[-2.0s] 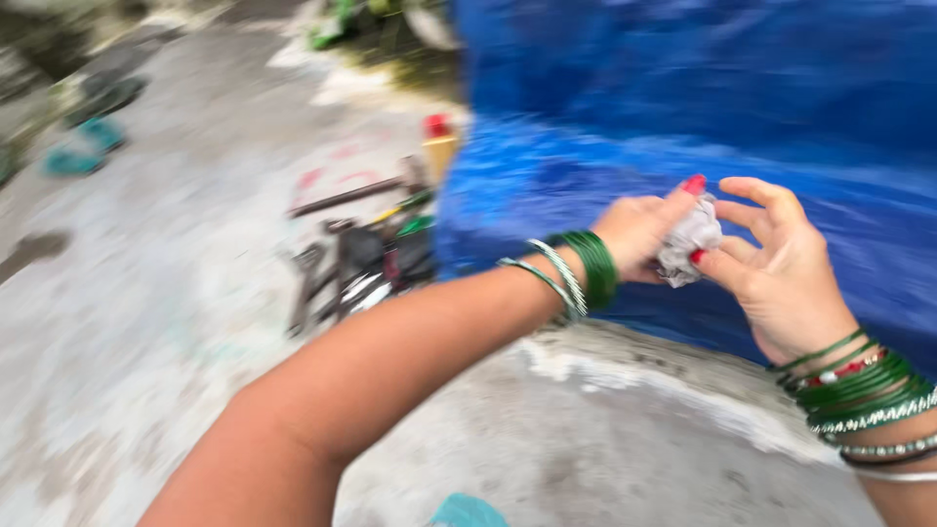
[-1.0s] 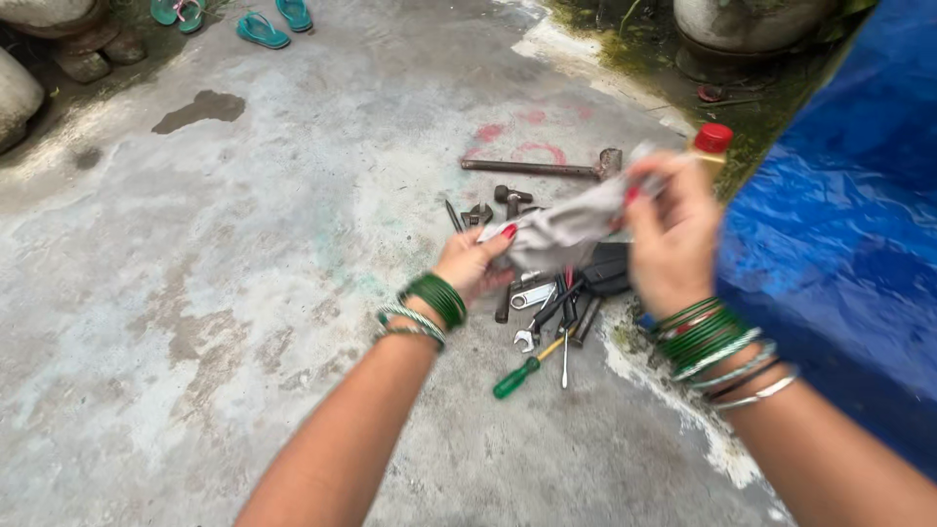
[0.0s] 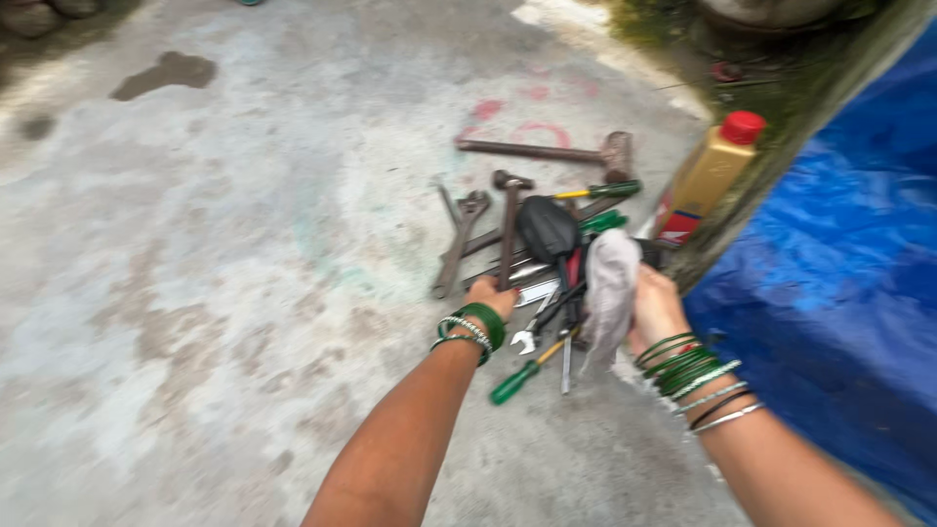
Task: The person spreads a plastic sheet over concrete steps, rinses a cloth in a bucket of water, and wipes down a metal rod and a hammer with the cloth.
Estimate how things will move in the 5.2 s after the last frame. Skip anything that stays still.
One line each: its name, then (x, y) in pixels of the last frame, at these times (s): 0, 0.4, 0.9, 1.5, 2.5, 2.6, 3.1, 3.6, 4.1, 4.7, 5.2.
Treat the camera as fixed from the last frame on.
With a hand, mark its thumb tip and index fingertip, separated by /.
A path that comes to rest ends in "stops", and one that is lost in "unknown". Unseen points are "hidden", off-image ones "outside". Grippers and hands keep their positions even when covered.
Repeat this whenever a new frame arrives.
light grey cloth: (609, 293) (598, 308) (587, 260) (549, 285) (521, 284) (542, 246) (515, 278) (517, 278) (499, 300) (498, 311) (420, 309)
small ball-peen hammer: (508, 234) (509, 226) (498, 279) (532, 313) (513, 298) (523, 300) (496, 316) (462, 326) (438, 328) (434, 327) (444, 319)
left hand: (510, 296)/(490, 288) (520, 254)/(519, 276) (479, 336)/(468, 353) (500, 353)/(520, 397) (483, 340)/(499, 383) (485, 345)/(500, 390) (462, 349)/(467, 394) (424, 369)/(405, 377) (355, 309)/(372, 324) (305, 296)/(336, 268) (309, 287)/(334, 255)
right hand: (626, 267)/(605, 265) (620, 277)/(604, 276) (599, 259)/(605, 228) (561, 305)/(551, 280) (513, 300)/(503, 284) (543, 247)/(549, 239) (526, 299)/(498, 282) (542, 252)/(524, 228) (499, 314)/(503, 286) (510, 319)/(507, 295) (427, 335)/(411, 305)

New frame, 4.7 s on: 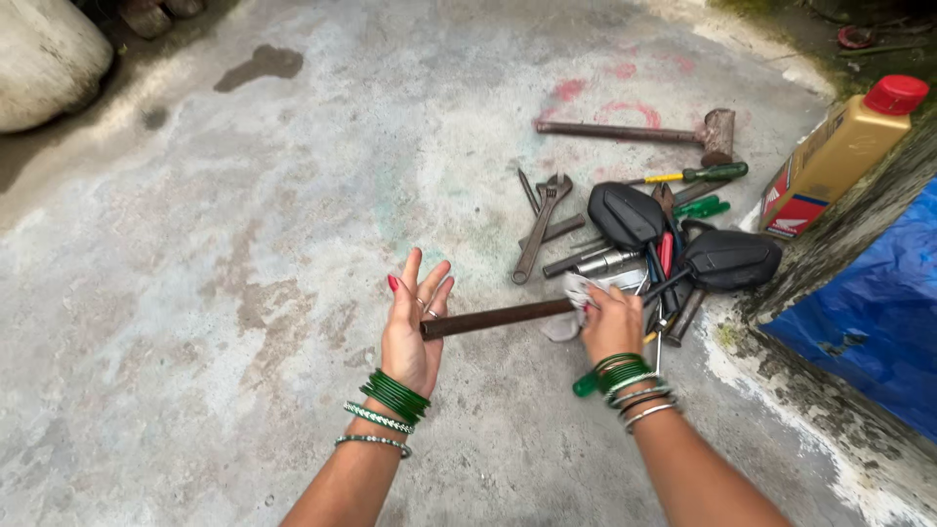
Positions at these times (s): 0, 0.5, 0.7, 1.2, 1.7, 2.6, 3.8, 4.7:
light grey cloth: (572, 303) (496, 297) (569, 305) (499, 301) (435, 301) (456, 308) (495, 306) (574, 315)
small ball-peen hammer: (505, 316) (518, 308) (508, 314) (513, 310) (512, 310) (524, 313) (507, 312) (512, 327)
left hand: (388, 278)/(415, 252) (392, 270)/(414, 239) (421, 281)/(423, 243) (426, 286)/(422, 239) (422, 282)/(427, 237) (442, 288)/(450, 243) (434, 283)/(444, 245) (469, 353)/(475, 332)
right hand: (586, 312)/(582, 287) (502, 324)/(488, 293) (583, 308)/(570, 277) (511, 332)/(497, 293) (454, 338)/(431, 300) (468, 330)/(442, 296) (498, 326)/(478, 296) (576, 334)/(556, 309)

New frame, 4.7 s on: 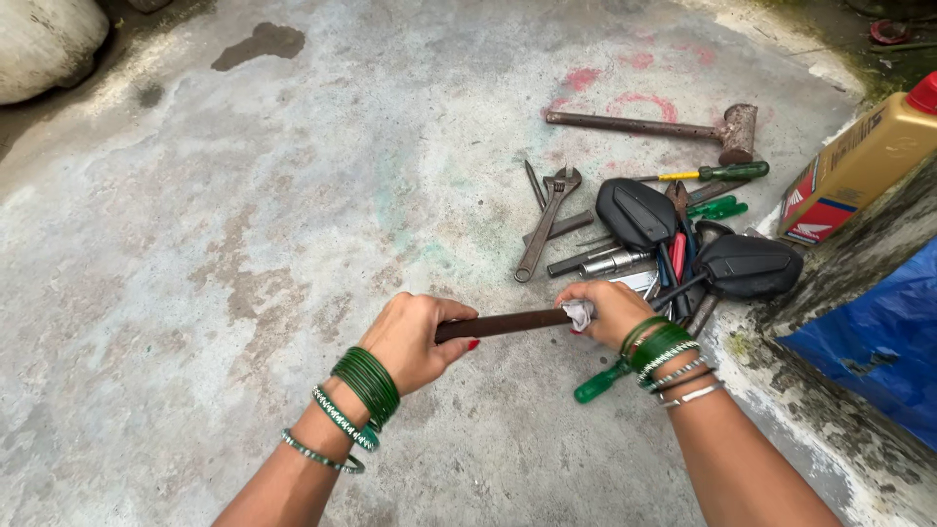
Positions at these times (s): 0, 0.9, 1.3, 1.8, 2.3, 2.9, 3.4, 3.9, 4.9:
light grey cloth: (578, 313) (553, 304) (387, 306) (478, 333) (515, 328) (478, 348) (426, 323) (515, 344) (506, 297)
small ball-peen hammer: (515, 322) (486, 317) (490, 315) (480, 317) (477, 317) (484, 314) (488, 312) (496, 328) (481, 333)
left hand: (469, 346)/(476, 325) (352, 255)/(393, 254) (318, 270)/(387, 248) (324, 267)/(399, 249) (327, 267)/(408, 254) (348, 255)/(422, 247) (360, 245)/(431, 244) (440, 356)/(449, 333) (426, 317)/(467, 379)
right hand: (579, 332)/(561, 306) (560, 326)/(548, 291) (410, 337)/(390, 308) (505, 317)/(492, 296) (560, 316)/(542, 286) (537, 323)/(514, 288) (461, 348)/(425, 307) (565, 318)/(541, 289) (513, 299)/(505, 284)

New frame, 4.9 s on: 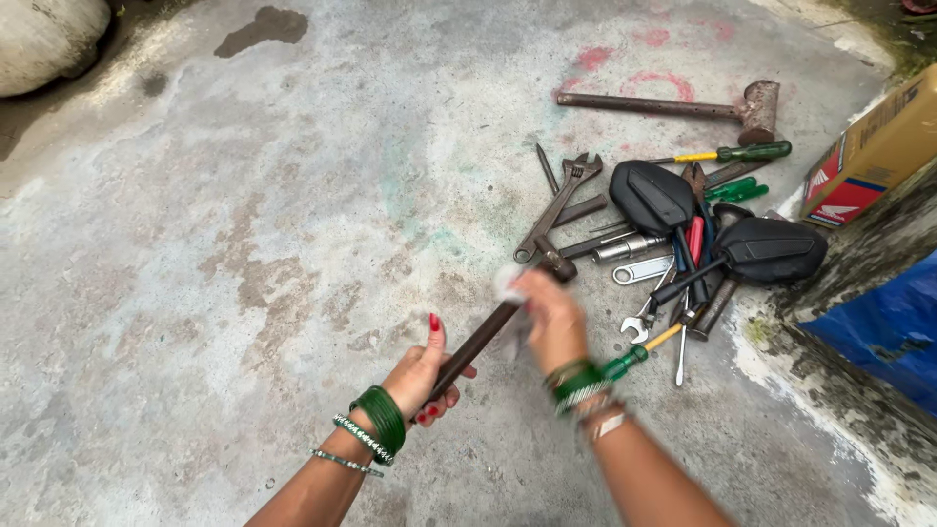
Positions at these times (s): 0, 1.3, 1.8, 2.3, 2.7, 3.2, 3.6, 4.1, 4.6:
light grey cloth: (512, 293) (540, 305) (531, 335) (513, 320) (501, 324) (574, 314) (615, 268) (529, 322) (551, 315)
small ball-peen hammer: (488, 329) (509, 322) (509, 337) (506, 324) (512, 321) (513, 348) (520, 330) (520, 332) (500, 330)
left hand: (432, 314)/(473, 375) (458, 346)/(440, 374) (464, 364)/(442, 352) (458, 338)/(445, 305) (445, 347)/(440, 321) (473, 349)/(449, 392) (484, 362)/(446, 355) (482, 322)/(459, 309) (367, 262)/(400, 243)
right hand: (519, 295)/(511, 280) (560, 308)/(540, 284) (544, 336)/(531, 321) (534, 329)/(525, 297) (485, 350)/(472, 312) (589, 318)/(593, 286) (643, 273)/(647, 249) (543, 338)/(541, 309) (561, 337)/(555, 304)

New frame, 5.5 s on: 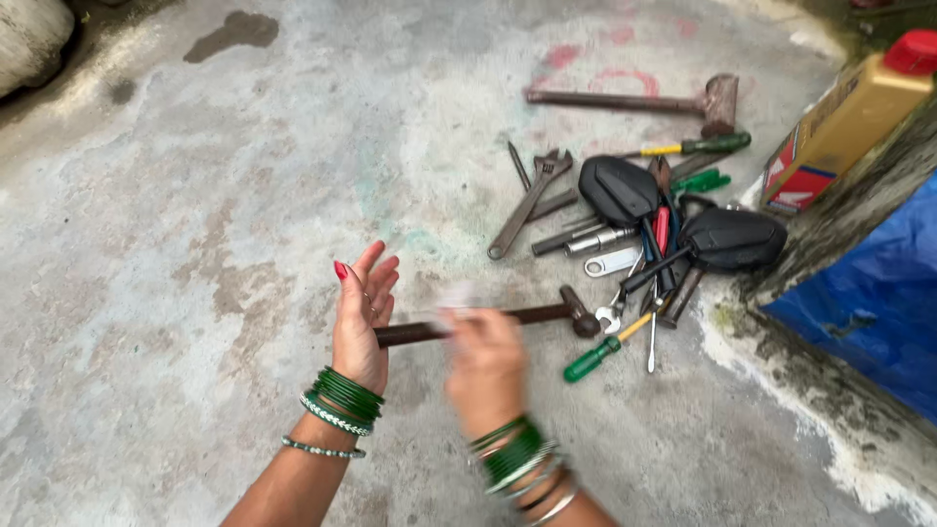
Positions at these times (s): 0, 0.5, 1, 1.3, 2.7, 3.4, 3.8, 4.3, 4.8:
light grey cloth: (457, 309) (549, 294) (539, 311) (479, 316) (464, 318) (398, 326) (469, 331) (548, 328) (539, 285)
small ball-peen hammer: (480, 322) (474, 321) (472, 324) (481, 324) (505, 322) (483, 330) (480, 338) (484, 336) (492, 303)
left hand: (336, 267)/(376, 243) (332, 268)/(380, 244) (335, 265)/(385, 242) (344, 259)/(395, 241) (455, 334)/(438, 314) (328, 272)/(360, 234) (343, 275)/(377, 240) (389, 281)/(404, 291) (436, 312)/(426, 321)
right hand: (458, 342)/(447, 314) (555, 325)/(546, 296) (537, 332)/(530, 301) (471, 343)/(467, 310) (478, 333)/(467, 299) (433, 353)/(403, 312) (487, 347)/(461, 313) (561, 333)/(546, 302) (545, 309)/(524, 282)

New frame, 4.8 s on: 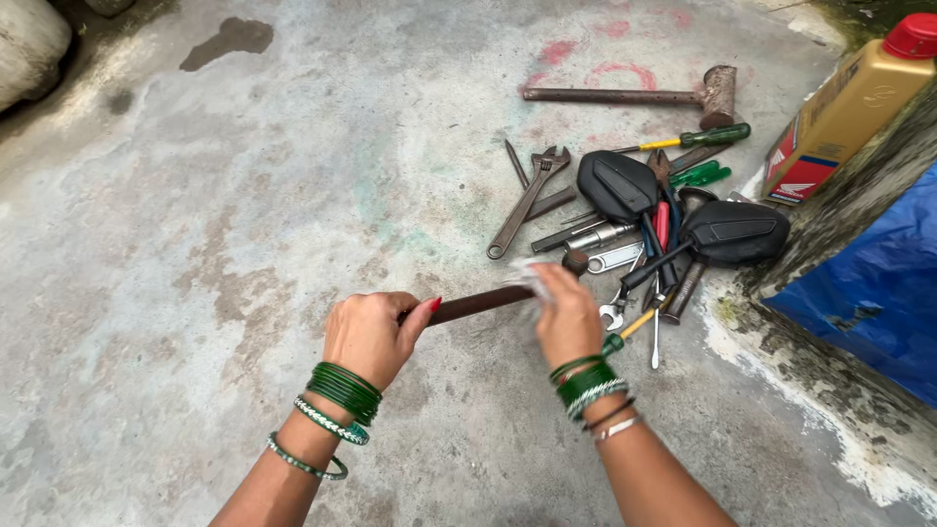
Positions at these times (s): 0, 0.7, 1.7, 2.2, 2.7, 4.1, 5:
light grey cloth: (533, 281) (525, 292) (515, 304) (438, 313) (411, 315) (544, 266) (555, 262)
small ball-peen hammer: (486, 300) (497, 312) (482, 320) (498, 316) stops
left hand: (430, 311)/(421, 320) (415, 290)/(411, 275) (407, 319)/(400, 354) (436, 318)/(419, 331) (399, 292)/(379, 290) (468, 356)/(450, 374) (469, 358)/(447, 385)
right hand: (540, 304)/(518, 278) (538, 310)/(524, 275) (527, 329)/(513, 288) (460, 350)/(449, 305) (431, 353)/(403, 332) (558, 238)/(540, 255) (572, 267)/(565, 264)

